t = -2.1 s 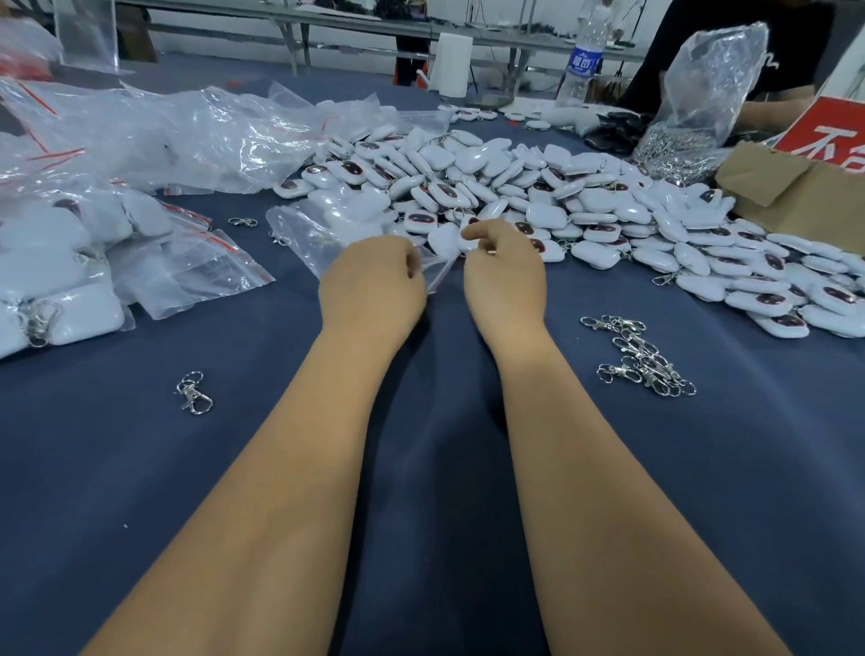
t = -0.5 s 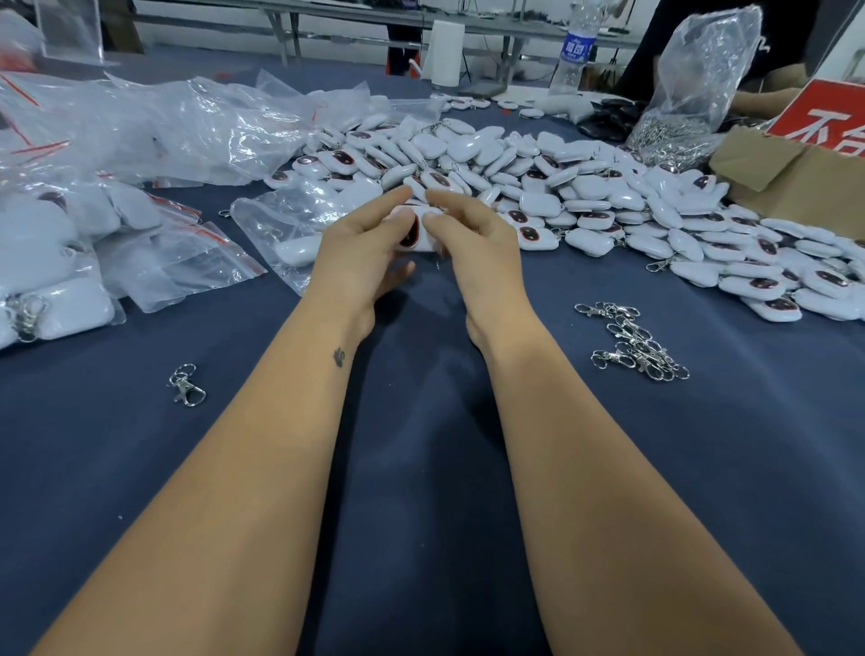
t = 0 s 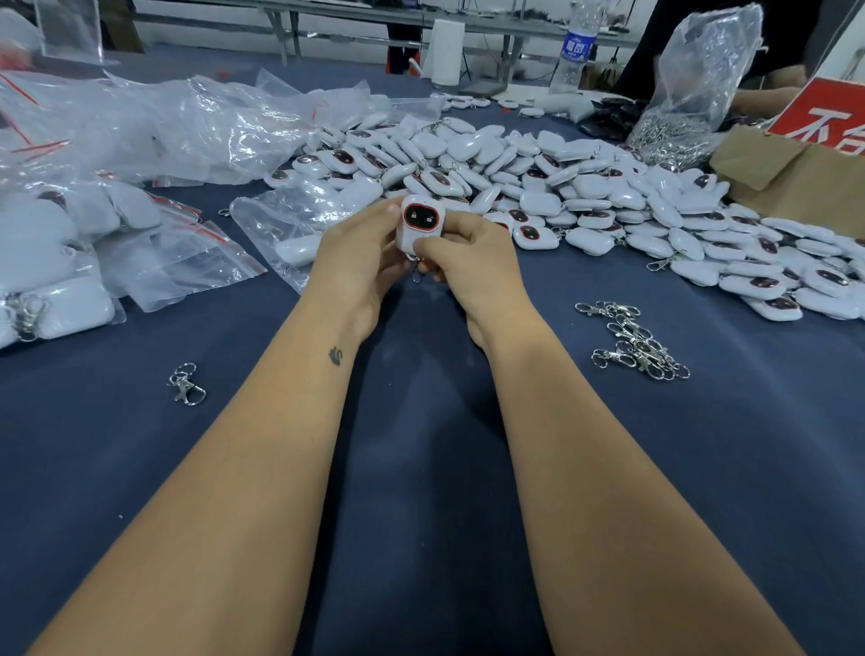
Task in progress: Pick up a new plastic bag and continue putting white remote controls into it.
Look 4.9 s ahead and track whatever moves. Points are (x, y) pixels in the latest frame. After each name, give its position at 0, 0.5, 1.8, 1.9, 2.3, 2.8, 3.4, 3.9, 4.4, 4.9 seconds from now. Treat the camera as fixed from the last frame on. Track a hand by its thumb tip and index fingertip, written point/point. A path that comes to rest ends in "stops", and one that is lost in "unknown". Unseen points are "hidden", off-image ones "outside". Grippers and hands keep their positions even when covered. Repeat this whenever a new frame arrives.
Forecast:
clear plastic zip bag: (291, 233) (291, 233) (291, 233) (291, 233) (291, 233) (295, 216) (282, 242) (373, 244) (306, 243) (263, 233)
white keychain remote control: (420, 226) (420, 232) (417, 233) (417, 233) (419, 232) (447, 217) (427, 217) (384, 237) hidden hidden
left hand: (401, 214)/(420, 202) (412, 239)/(434, 219) (413, 232)/(430, 223) (411, 233)/(430, 223) (411, 230)/(432, 220) (363, 259)/(361, 235) (377, 225)/(393, 216) (367, 195)/(375, 179) (391, 243)/(411, 236) (356, 212)/(351, 190)
right hand: (415, 247)/(412, 225) (407, 252)/(405, 241) (421, 235)/(416, 240) (422, 236)/(420, 241) (422, 235)/(418, 240) (453, 214)/(457, 225) (412, 228)/(423, 212) (390, 239)/(403, 225) (444, 249)/(416, 250) (437, 255)/(429, 227)

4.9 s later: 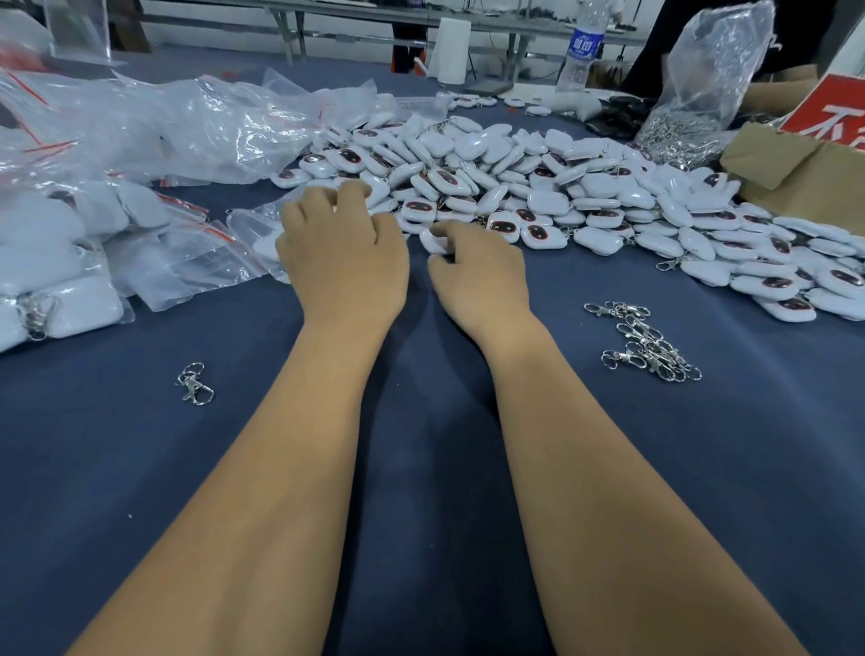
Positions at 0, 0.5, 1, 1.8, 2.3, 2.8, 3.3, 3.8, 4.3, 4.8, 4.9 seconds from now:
clear plastic zip bag: (270, 233) (293, 242) (293, 242) (293, 242) (293, 242) (293, 242) (293, 242) (293, 242) (293, 242) (293, 242) (281, 233)
white keychain remote control: (437, 241) (439, 242) (443, 221) (429, 223) (434, 224) (434, 226) (434, 227) (429, 229) (428, 228) (447, 215) (451, 212)
left hand: (363, 211)/(358, 189) (375, 222)/(397, 203) (410, 213)/(415, 196) (411, 218)/(441, 207) (420, 245)/(447, 219) (420, 229)/(442, 207) (422, 232)/(447, 210) (423, 231)/(446, 217) (421, 226)/(443, 213) (383, 199)/(397, 179) (375, 224)/(382, 216)
right hand: (444, 254)/(437, 226) (451, 242)/(444, 249) (466, 200)/(445, 210) (426, 245)/(420, 225) (420, 249)/(418, 236) (436, 225)/(432, 230) (437, 225)/(428, 235) (432, 232)/(428, 244) (431, 237)/(432, 251) (452, 210)/(450, 221) (459, 209)/(455, 222)

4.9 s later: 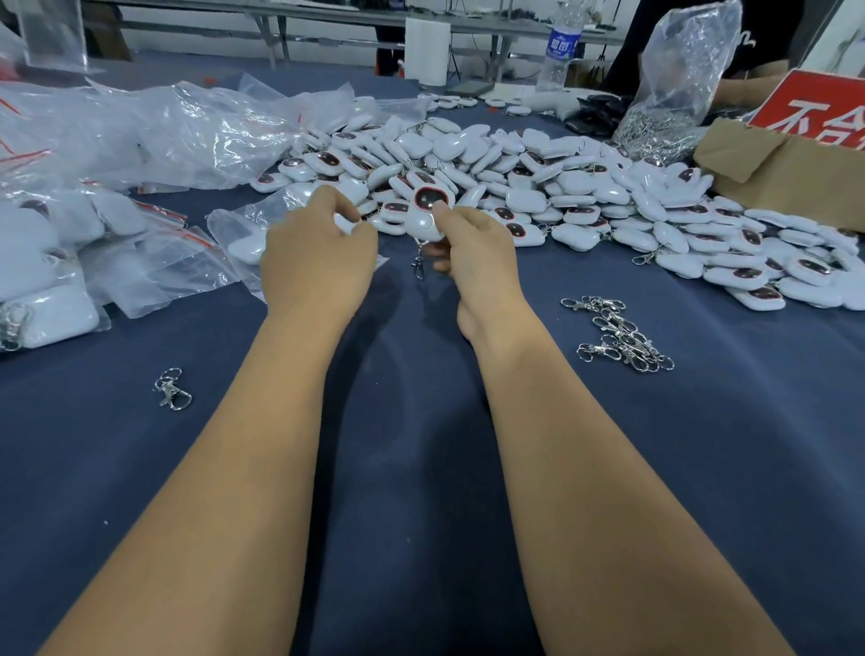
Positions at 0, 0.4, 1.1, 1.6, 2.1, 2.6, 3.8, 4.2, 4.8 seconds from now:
clear plastic zip bag: (254, 237) (275, 246) (251, 259) (251, 259) (286, 246) (264, 237) (269, 249) stops
white keychain remote control: (427, 212) (446, 201) (379, 234) (374, 248) hidden hidden hidden hidden hidden
white keychain remote control: (481, 224) (481, 224) (481, 224) (481, 224) (481, 224) (481, 226) (431, 222) (401, 217) (408, 234)
left hand: (352, 226)/(359, 217) (365, 263)/(378, 233) (347, 220)/(349, 191) (352, 214)/(362, 186) (396, 245)/(413, 235) (345, 246)/(341, 267) (424, 251)/(431, 214) (386, 201)/(403, 184) (401, 232)/(411, 208)
right hand: (435, 208)/(431, 222) (429, 214)/(438, 205) (367, 249)/(363, 229) (382, 249)/(388, 240) (397, 280)/(397, 253) (450, 250)/(458, 213) (408, 208)/(427, 220) (427, 220)/(417, 202) (416, 226)/(403, 223)

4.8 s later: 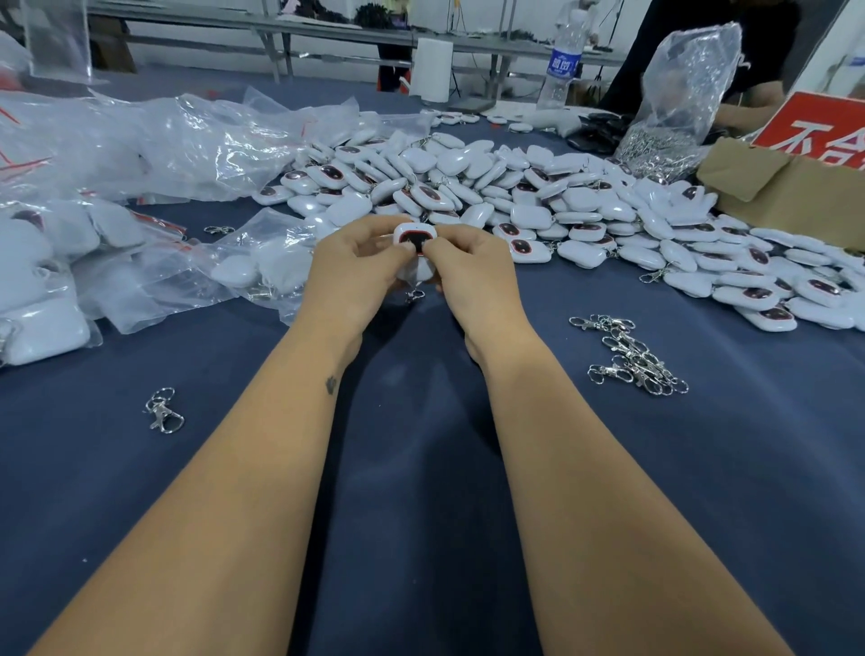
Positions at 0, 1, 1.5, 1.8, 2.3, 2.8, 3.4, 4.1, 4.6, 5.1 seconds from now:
clear plastic zip bag: (270, 262) (270, 262) (270, 262) (270, 262) (272, 264) (239, 269) (253, 264) stops
white keychain remote control: (415, 250) (411, 240) (414, 243) (488, 226) (439, 216) (364, 253) hidden hidden hidden hidden
white keychain remote control: (528, 250) (528, 250) (528, 250) (528, 250) (528, 250) (521, 239) (513, 226) (456, 223) (442, 239) (413, 225)
left hand: (406, 247)/(417, 223) (409, 239)/(414, 221) (406, 239)/(421, 224) (400, 268)/(440, 237) (377, 276)/(375, 285) (341, 213)/(335, 180) (398, 232)/(406, 208) (394, 257)/(417, 224) (426, 246)/(447, 227) (398, 229)/(406, 202)
right hand: (421, 242)/(408, 238) (413, 256)/(402, 233) (409, 259)/(401, 245) (475, 243)/(482, 229) (415, 226)/(420, 213) (371, 268)/(360, 261) (496, 238)/(517, 190) (417, 223)/(458, 209) (439, 236)/(433, 233) (419, 255)/(411, 238)

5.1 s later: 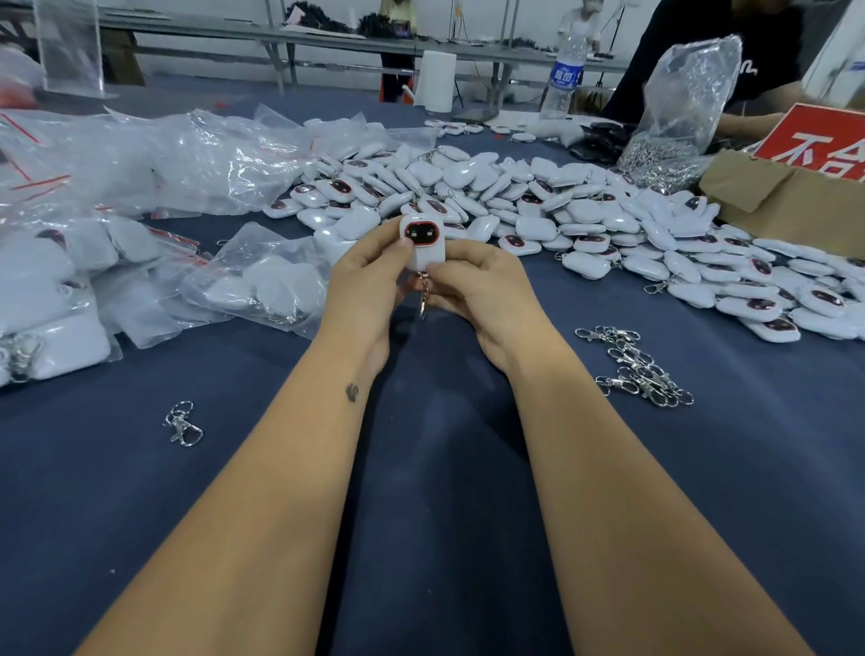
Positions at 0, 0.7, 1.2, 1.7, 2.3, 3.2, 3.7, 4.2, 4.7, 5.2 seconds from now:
clear plastic zip bag: (266, 281) (266, 281) (266, 281) (266, 281) (266, 281) (289, 284) (286, 287) (269, 286) (266, 289) (273, 285)
white keychain remote control: (423, 242) (439, 249) (437, 258) (437, 262) (433, 261) (452, 249) (454, 233) (424, 246) hidden hidden
left hand: (407, 244)/(415, 217) (428, 263)/(433, 232) (426, 275)/(434, 239) (430, 270)/(436, 242) (423, 258)/(432, 242) (392, 299)/(402, 271) (396, 283)/(405, 261) (374, 238)/(358, 224) (357, 225)/(360, 210) (376, 278)/(359, 274)
right hand: (428, 269)/(419, 253) (437, 263)/(431, 265) (433, 252)/(431, 259) (439, 257)/(429, 259) (436, 261)/(426, 260) (441, 266)/(442, 252) (432, 248)/(446, 231) (404, 256)/(420, 251) (381, 285)/(355, 291) (441, 274)/(411, 278)

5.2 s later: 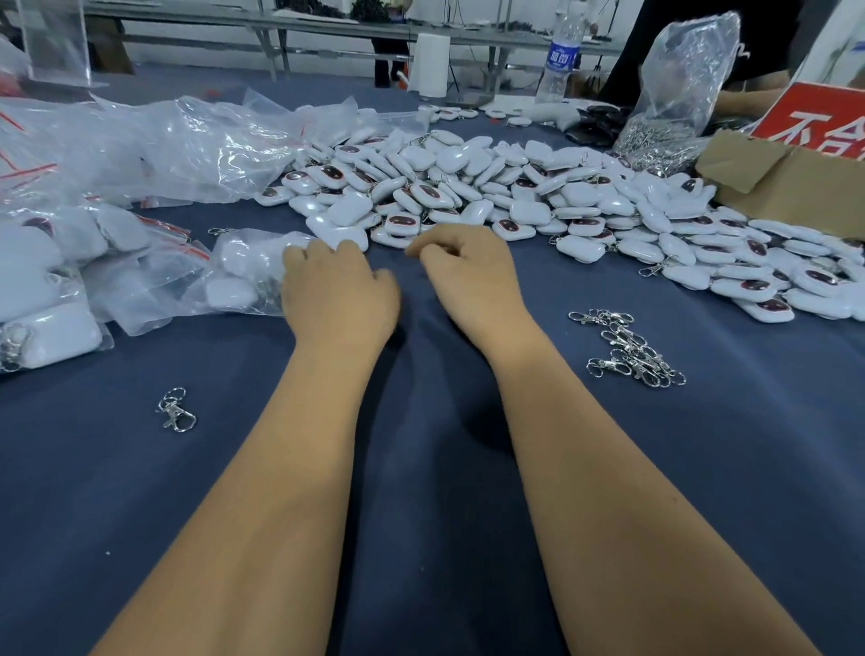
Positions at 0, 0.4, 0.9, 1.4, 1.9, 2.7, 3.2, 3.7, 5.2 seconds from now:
clear plastic zip bag: (264, 271) (259, 276) (259, 276) (259, 276) (259, 276) (259, 276) (259, 276) (259, 276) (282, 280)
white keychain remote control: (580, 248) (582, 243) (450, 243) (431, 246) (436, 240) (428, 251) (427, 253) (426, 252) (460, 224)
left hand: (368, 263)/(351, 259) (407, 254)/(432, 241) (407, 269)/(412, 231) (413, 267)/(433, 240) (425, 258)/(432, 241) (420, 249)/(435, 231) (416, 252)/(435, 232) (415, 246)/(429, 228) (388, 252)/(394, 266)
right hand: (433, 258)/(403, 261) (543, 258)/(576, 221) (476, 235)/(461, 235) (433, 246)/(424, 236) (434, 261)/(432, 236) (433, 253)/(420, 244) (431, 252)/(423, 248) (433, 257)/(421, 248) (427, 226)/(425, 210)

